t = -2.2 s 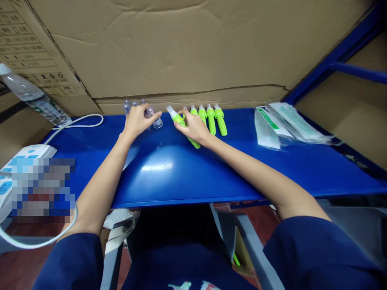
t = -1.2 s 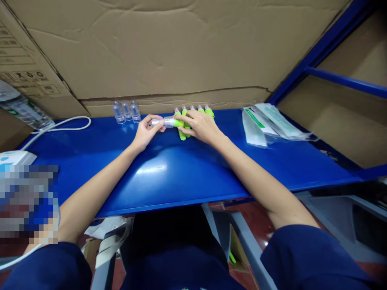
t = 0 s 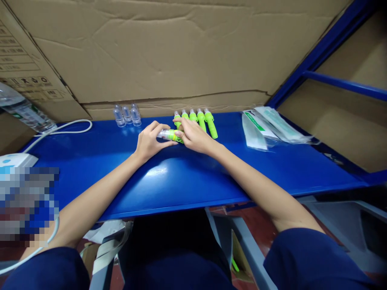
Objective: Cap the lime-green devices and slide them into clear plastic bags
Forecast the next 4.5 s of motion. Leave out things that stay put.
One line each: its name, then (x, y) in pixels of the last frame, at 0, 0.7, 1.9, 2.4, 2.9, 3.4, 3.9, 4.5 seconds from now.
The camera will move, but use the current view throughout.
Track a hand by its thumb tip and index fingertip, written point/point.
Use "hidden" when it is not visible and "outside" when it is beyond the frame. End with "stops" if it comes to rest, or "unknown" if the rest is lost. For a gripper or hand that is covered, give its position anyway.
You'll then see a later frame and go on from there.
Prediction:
lime-green stick device: (183, 137) (168, 121) (174, 123) (172, 129) (170, 128) (173, 134) (173, 134) (176, 136)
clear plastic cap: (164, 135) (143, 124) (149, 128) (149, 130) (149, 130) (150, 134) (153, 134) (156, 136)
left hand: (177, 143)/(170, 130) (159, 127)/(150, 121) (163, 130)/(153, 126) (162, 137)/(153, 128) (163, 133)/(151, 135) (163, 138)/(149, 142) (166, 140)/(153, 134) (167, 141)/(156, 133)
right hand: (176, 132)/(171, 122) (188, 125)/(184, 116) (185, 122)/(188, 120) (184, 126)/(187, 135) (180, 123)/(181, 124) (172, 137)/(180, 133) (175, 135)/(184, 138) (178, 139)/(182, 141)

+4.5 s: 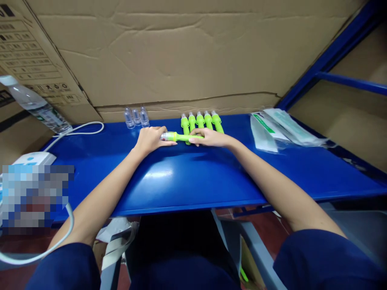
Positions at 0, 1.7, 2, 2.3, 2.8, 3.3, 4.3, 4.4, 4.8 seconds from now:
lime-green stick device: (183, 138) (174, 140) (170, 143) (169, 149) (168, 141) (164, 137) (161, 131) (161, 131) (158, 132)
clear plastic cap: (164, 137) (162, 119) (161, 123) (164, 129) (162, 126) (165, 120) (153, 117) stops
left hand: (175, 142)/(164, 134) (167, 120)/(167, 129) (164, 125)/(163, 134) (167, 129)/(161, 142) (168, 134)/(162, 129) (168, 134)/(165, 131) (159, 132)/(163, 127) (158, 132)/(162, 127) (154, 133)/(161, 128)
right hand: (185, 141)/(189, 143) (171, 152)/(175, 145) (170, 164)/(168, 139) (168, 172)/(165, 150) (168, 158)/(171, 149) (172, 154)/(171, 154) (174, 152)/(174, 154) stops

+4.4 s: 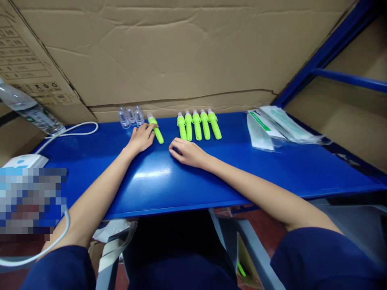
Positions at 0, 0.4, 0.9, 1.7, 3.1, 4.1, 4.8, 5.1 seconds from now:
lime-green stick device: (182, 128) (182, 128) (182, 128) (182, 128) (184, 151) (183, 135) (185, 140) (175, 128)
clear plastic cap: hidden hidden hidden (140, 122) (140, 123) (160, 125) (166, 142) (154, 133)
left hand: (153, 132)/(158, 127) (150, 133)/(157, 127) (147, 126)/(149, 116) (142, 125)/(140, 115) (145, 130)/(142, 116) (173, 128)/(163, 119) (178, 146)/(177, 132) (168, 135)/(166, 125)
right hand: (171, 151)/(171, 153) (172, 150)/(171, 152) (173, 147)/(173, 149) (177, 142)/(175, 141) (177, 146)/(174, 136) (178, 137)/(177, 125) (180, 138)/(176, 129) (183, 130)/(184, 121)

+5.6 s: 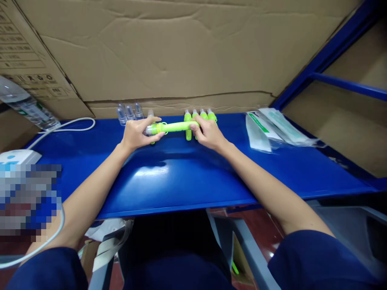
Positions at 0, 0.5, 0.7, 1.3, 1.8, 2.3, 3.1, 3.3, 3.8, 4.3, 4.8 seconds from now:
lime-green stick device: (175, 126) (176, 122) (174, 122) (179, 131) (174, 123) (175, 133) (181, 135) (180, 133) (181, 139) (182, 140) (181, 144)
clear plastic cap: (151, 130) (151, 128) (150, 128) (157, 133) (150, 129) (153, 135) (162, 136) (160, 136) (161, 138) (162, 140) hidden
left hand: (163, 133)/(160, 121) (165, 128)/(160, 122) (163, 126)/(158, 122) (168, 138)/(161, 125) (164, 130)/(155, 125) (164, 131)/(158, 135) (169, 133)/(160, 135) (168, 131)/(161, 137) (170, 135)/(162, 137) (172, 147)/(165, 135) (171, 148)/(164, 142)
right hand: (188, 123)/(189, 129) (187, 121)/(185, 115) (188, 123)/(184, 115) (188, 123)/(189, 132) (185, 124)/(183, 114) (184, 130)/(186, 133) (190, 123)/(191, 138) (181, 128)/(185, 132) (178, 131)/(187, 141) (179, 131)/(188, 144) (180, 135)/(190, 152)

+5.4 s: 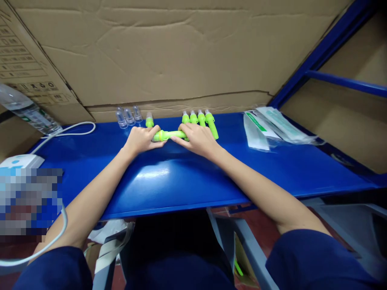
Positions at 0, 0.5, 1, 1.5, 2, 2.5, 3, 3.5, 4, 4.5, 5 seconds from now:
lime-green stick device: (173, 135) (173, 140) (174, 138) (173, 136) (173, 138) (174, 138) (177, 130) (180, 125) (175, 137) (166, 140) (158, 137)
clear plastic cap: hidden hidden hidden hidden hidden hidden (158, 134) (161, 125) (165, 123) (159, 123) (159, 121)
left hand: (165, 141)/(156, 132) (166, 145)/(159, 135) (168, 146)/(160, 139) (171, 145)/(164, 137) (169, 146)/(163, 138) (170, 147)/(160, 142) (170, 140)/(161, 127) (153, 131)/(151, 119) (152, 132)/(151, 129) (153, 132)/(152, 130) (165, 146)/(161, 126)
right hand: (172, 136)/(178, 133) (172, 143)/(180, 139) (173, 145)/(181, 141) (175, 142)/(184, 138) (174, 145)/(182, 141) (174, 145)/(183, 142) (181, 133)/(188, 127) (184, 126)/(193, 124) (177, 143)/(179, 130) (172, 153)/(169, 144) (173, 151)/(165, 149)

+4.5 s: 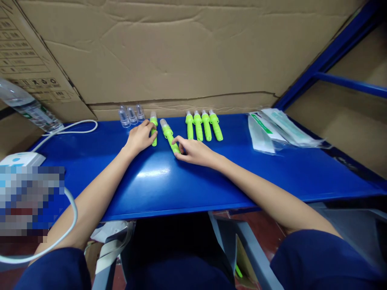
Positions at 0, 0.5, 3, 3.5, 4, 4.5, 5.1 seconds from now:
lime-green stick device: (172, 141) (163, 138) (165, 131) stops
clear plastic cap: (163, 123) (163, 121) (160, 115) stops
lime-green stick device: (190, 127) (190, 127) (190, 127) (190, 127) (190, 127) (191, 142) (193, 149)
clear plastic cap: hidden hidden (134, 136) (154, 144) (170, 150) (170, 149) (163, 128)
left hand: (156, 132)/(155, 130) (168, 147)/(164, 126) (119, 108)/(137, 120) (149, 113)/(158, 134) (172, 138)/(171, 142) (176, 156)/(173, 148) (163, 124)/(163, 125)
right hand: (175, 154)/(172, 145) (176, 152)/(168, 150) (178, 147)/(175, 147) (180, 147)/(176, 147) (186, 138)/(186, 134) (187, 133)/(191, 129) (185, 140)/(191, 131)

